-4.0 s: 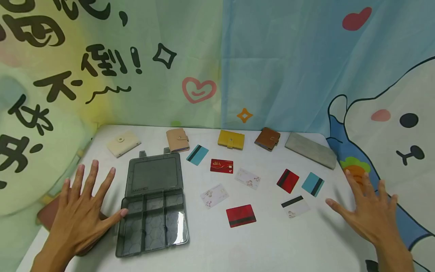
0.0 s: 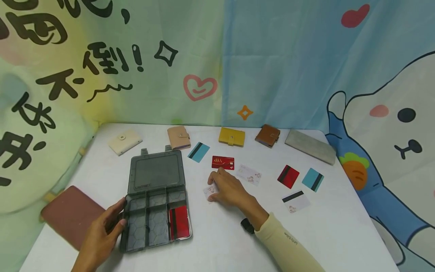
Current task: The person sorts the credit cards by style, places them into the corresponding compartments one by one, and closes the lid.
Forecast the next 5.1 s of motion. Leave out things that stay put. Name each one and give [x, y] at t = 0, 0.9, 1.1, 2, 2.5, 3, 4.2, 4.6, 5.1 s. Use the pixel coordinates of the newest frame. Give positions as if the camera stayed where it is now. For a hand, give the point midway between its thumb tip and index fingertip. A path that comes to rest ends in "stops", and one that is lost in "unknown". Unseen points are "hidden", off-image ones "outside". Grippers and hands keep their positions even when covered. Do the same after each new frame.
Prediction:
white floral card: [212, 191] [188, 205] [171, 212] [158, 225] stops
blue card with black stripe: [198, 152] [198, 152] [198, 152] [198, 152] [199, 151] [197, 152] [137, 231] stops
right hand: [215, 192] [193, 190] [180, 197] [188, 171] [208, 150] [208, 145] [165, 191] [206, 158] [223, 163]

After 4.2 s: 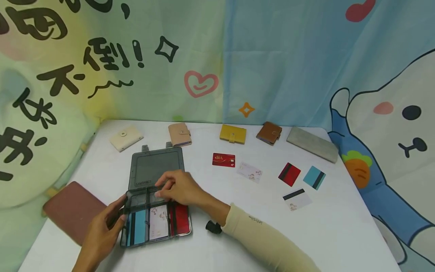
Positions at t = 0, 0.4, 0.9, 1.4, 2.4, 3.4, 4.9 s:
red VIP card: [224, 160] [222, 162] [221, 164] [203, 175] [178, 218] stops
white floral card: [249, 172] [249, 172] [249, 172] [249, 172] [249, 172] [217, 182] [158, 222]
right hand: [165, 188] [207, 156] [223, 161] [207, 165] [226, 175] [220, 173] [280, 172]

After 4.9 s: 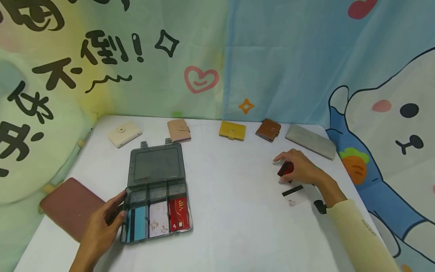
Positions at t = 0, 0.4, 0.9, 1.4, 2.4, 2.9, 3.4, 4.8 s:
red card with black stripe: [286, 170] [286, 171] [251, 183] [192, 201] [180, 214] stops
white card with black stripe: [296, 196] [296, 196] [296, 196] [296, 196] [289, 194] [289, 197] [237, 210] [160, 218]
right hand: [280, 169] [285, 171] [251, 174] [199, 189] [277, 194] [285, 195] [235, 197] [263, 173]

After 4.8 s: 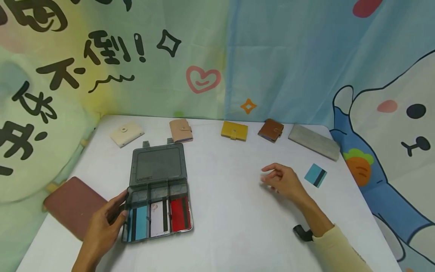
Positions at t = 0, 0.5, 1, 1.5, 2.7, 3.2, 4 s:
gray plastic compartment box: [158, 193] [158, 193] [158, 193] [158, 193] [158, 193] [159, 191] [166, 196]
blue card with black stripe: [315, 175] [315, 175] [315, 175] [310, 173] [141, 218] [146, 219] [146, 219]
left hand: [136, 197] [136, 196] [136, 197] [136, 196] [136, 196] [138, 199] [137, 187]
right hand: [265, 174] [317, 171] [318, 174] [314, 171] [157, 201] [189, 160] [198, 160]

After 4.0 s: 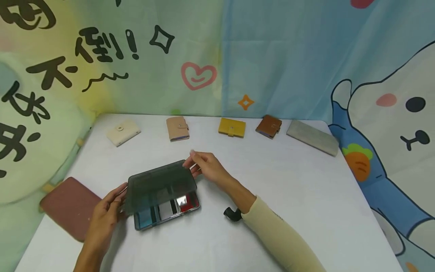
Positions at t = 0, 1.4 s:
gray plastic compartment box: [163, 195] [181, 184]
left hand: [134, 187] [177, 193]
right hand: [194, 159] [199, 194]

